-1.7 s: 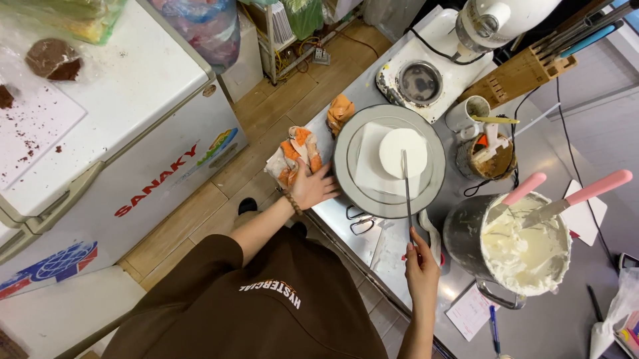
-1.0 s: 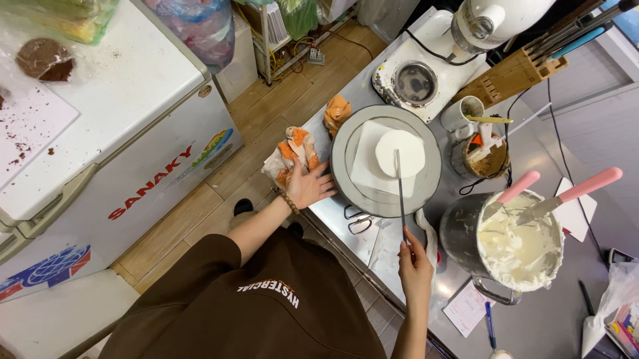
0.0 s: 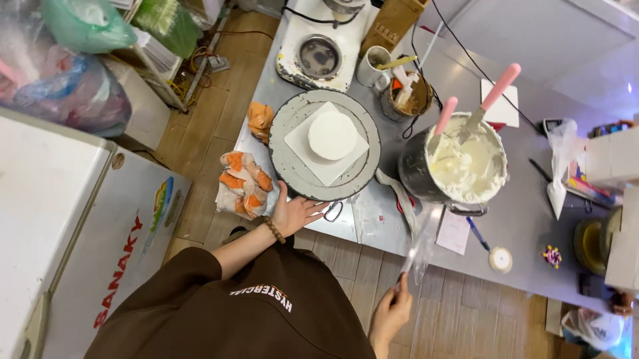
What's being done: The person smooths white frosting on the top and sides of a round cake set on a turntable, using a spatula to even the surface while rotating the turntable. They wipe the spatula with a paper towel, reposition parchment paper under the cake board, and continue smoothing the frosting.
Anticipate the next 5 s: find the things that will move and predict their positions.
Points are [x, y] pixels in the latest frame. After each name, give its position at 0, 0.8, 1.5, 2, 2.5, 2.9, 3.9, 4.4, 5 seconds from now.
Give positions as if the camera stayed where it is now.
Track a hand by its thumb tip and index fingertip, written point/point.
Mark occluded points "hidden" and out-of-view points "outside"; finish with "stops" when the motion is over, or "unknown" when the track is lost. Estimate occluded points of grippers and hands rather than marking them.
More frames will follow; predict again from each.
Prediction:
metal icing spatula with wooden handle: [414, 249] [354, 222] stops
clear plastic cake scraper: [377, 219] [382, 217] [401, 226] [409, 225] [401, 228] [359, 224] [304, 212] [237, 168] [232, 173]
orange cloth: [261, 121] [261, 121] [261, 121] [253, 139] [246, 133] [261, 137] [259, 138] [242, 141] [249, 160]
left hand: [277, 179]/[317, 193] [255, 193]/[292, 189] [275, 194]/[280, 191] [260, 119]/[260, 114] [248, 142]/[243, 131] [257, 131]/[250, 135] [258, 133]/[256, 133] [248, 123]/[249, 120] [241, 164]/[258, 158]
right hand: [392, 288]/[404, 274] [374, 220]/[390, 216] [411, 217]/[410, 225] [429, 227]/[427, 222] [423, 241]/[423, 235] [399, 230]/[385, 224] [348, 207]/[342, 203] [263, 167]/[266, 172] [259, 173]/[261, 176]

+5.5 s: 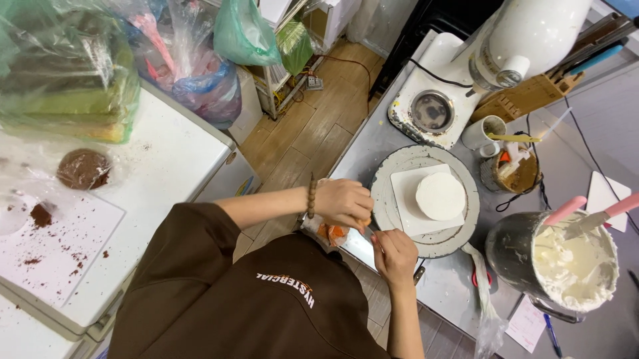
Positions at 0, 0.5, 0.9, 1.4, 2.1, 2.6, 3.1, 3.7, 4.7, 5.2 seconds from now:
round grey cake turntable: [424, 201] [424, 201] [424, 201] [424, 201] [434, 206] [438, 207] [446, 209] [452, 213] [442, 208] [444, 211]
white frosted cake on square board: [439, 196] [439, 196] [439, 196] [439, 196] [452, 203] [457, 203] [466, 206] [473, 210] [463, 206] [464, 207]
clear plastic cake scraper: [372, 227] [378, 233] [418, 226] [459, 270] [468, 246] [470, 219] [483, 219] [488, 217] [488, 213] [466, 205]
orange cloth: [357, 219] [361, 222] [347, 218] [333, 204] [350, 217] stops
left hand: [359, 234]/[360, 221] [373, 225]/[371, 218] [368, 221]/[368, 213] [334, 246]/[334, 219] [389, 226]/[371, 208] [395, 218]/[385, 223] [348, 180]/[339, 172] [354, 193]/[353, 185] [379, 216]/[372, 212] [389, 220]/[383, 218]
right hand: [372, 235]/[376, 237] [389, 233]/[383, 234] [464, 237]/[447, 234] [484, 279]/[480, 276] [481, 249]/[483, 239] [480, 222]/[481, 210] [493, 218]/[495, 206] [497, 217]/[499, 205] [500, 211]/[502, 198] [484, 204]/[483, 192]

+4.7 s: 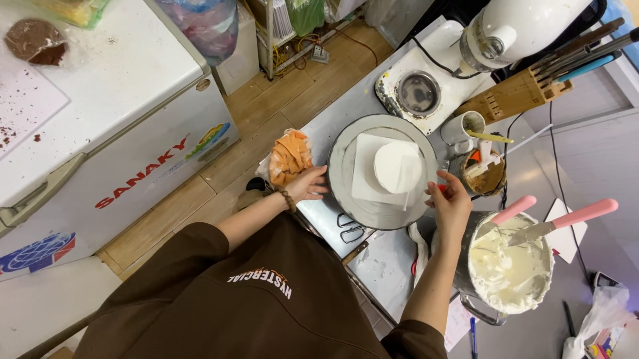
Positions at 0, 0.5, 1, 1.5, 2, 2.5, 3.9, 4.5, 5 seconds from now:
round grey cake turntable: [382, 172] [381, 173] [383, 171] [385, 168] [394, 167] [397, 169] [396, 170] [397, 170] [391, 170]
white frosted cake on square board: [397, 168] [396, 167] [397, 165] [399, 163] [408, 163] [411, 163] [409, 165] [412, 164] [406, 164]
clear plastic cake scraper: [420, 184] [403, 172] [464, 189] [404, 201] [404, 205] [410, 202] [403, 206] [404, 205] [398, 204]
left hand: [323, 166]/[323, 168] [331, 170]/[331, 176] [323, 153]/[322, 157] [325, 172]/[325, 182] [316, 158]/[334, 178] [305, 144]/[328, 163] [312, 152]/[339, 169] [310, 145]/[331, 155] [313, 159]/[338, 170]
right hand: [432, 184]/[438, 173] [419, 173]/[423, 163] [468, 201]/[482, 189] [413, 210]/[418, 206] [405, 216]/[408, 212] [399, 216]/[405, 212] [393, 217]/[399, 215] [392, 219]/[399, 216] [388, 219]/[394, 214]

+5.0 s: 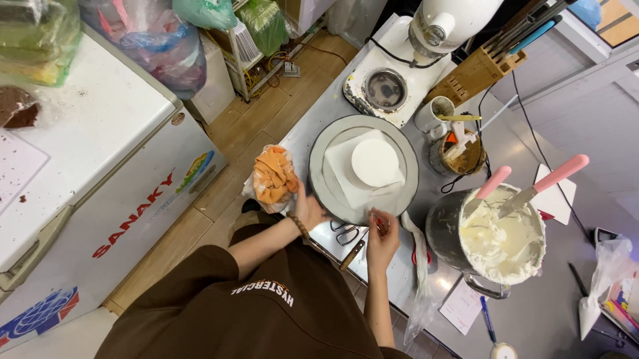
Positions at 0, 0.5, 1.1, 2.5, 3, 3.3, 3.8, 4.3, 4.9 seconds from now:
round grey cake turntable: [363, 171] [365, 171] [364, 175] [367, 173] [365, 172] [355, 166] [348, 163] [346, 161] [343, 162]
white frosted cake on square board: [374, 163] [377, 161] [376, 167] [379, 164] [378, 165] [368, 162] [362, 161] stops
clear plastic cake scraper: [380, 202] [381, 201] [380, 207] [429, 216] [381, 182] [361, 165] [348, 153] [349, 151] [342, 149]
left hand: [292, 173]/[320, 179] [292, 174]/[324, 180] [291, 174]/[320, 180] [290, 158]/[312, 166] [302, 166]/[323, 182] [293, 158]/[314, 181] [282, 141]/[294, 155] [284, 144]/[292, 163] [284, 146]/[289, 161]
right hand: [372, 219]/[378, 213] [373, 218]/[378, 213] [372, 222]/[378, 217] [437, 231]/[446, 228] [393, 178]/[399, 169] [371, 158]/[378, 154] [361, 148]/[370, 144] [366, 149]/[377, 146] [359, 147]/[370, 145]

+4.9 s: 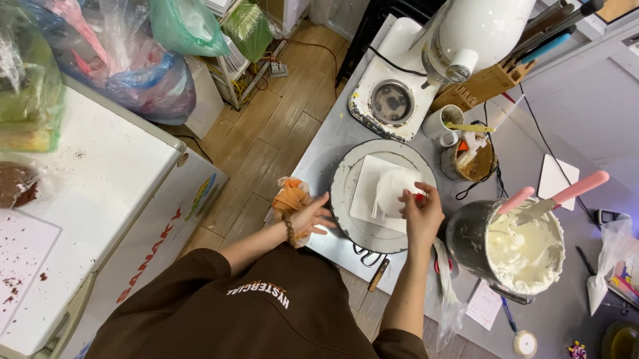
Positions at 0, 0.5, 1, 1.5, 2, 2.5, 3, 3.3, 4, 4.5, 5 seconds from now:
clear plastic cake scraper: [392, 195] [397, 196] [394, 196] [396, 191] [399, 194] [407, 196] [408, 203] [438, 219] [412, 211] stops
left hand: [324, 194]/[323, 198] [323, 188]/[325, 192] [320, 190]/[324, 190] [327, 197]/[328, 201] [328, 196]/[328, 199] [328, 195]/[328, 196] [328, 199]/[333, 206] [337, 208]/[339, 216] [306, 142]/[314, 137] [304, 158]/[314, 155] [308, 168]/[318, 168]
right hand: [412, 193]/[421, 188] [417, 195]/[427, 189] [415, 194]/[425, 189] [416, 191]/[425, 186] [417, 193]/[427, 187] [424, 197]/[434, 193] [427, 203]/[437, 198] [451, 226]/[458, 219] [426, 213]/[434, 206] stops

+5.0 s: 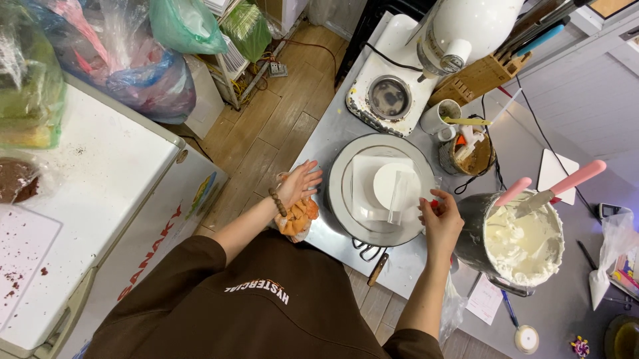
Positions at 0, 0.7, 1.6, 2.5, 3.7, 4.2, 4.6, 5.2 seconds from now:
clear plastic cake scraper: [408, 199] [413, 199] [420, 202] [417, 217] [413, 212] [411, 213] [413, 214] [388, 216]
left hand: [304, 161]/[315, 162] [310, 170]/[321, 173] [324, 183]/[329, 190] [327, 183]/[327, 180] [327, 184]/[328, 181] [326, 183]/[325, 181] [330, 183]/[327, 172] [344, 179]/[359, 184]
right hand: [422, 199]/[431, 193] [427, 199]/[437, 193] [434, 201]/[441, 193] [436, 212]/[441, 207] [432, 206]/[436, 201] [430, 206]/[435, 200] [430, 210]/[435, 202] [401, 213]/[406, 201]

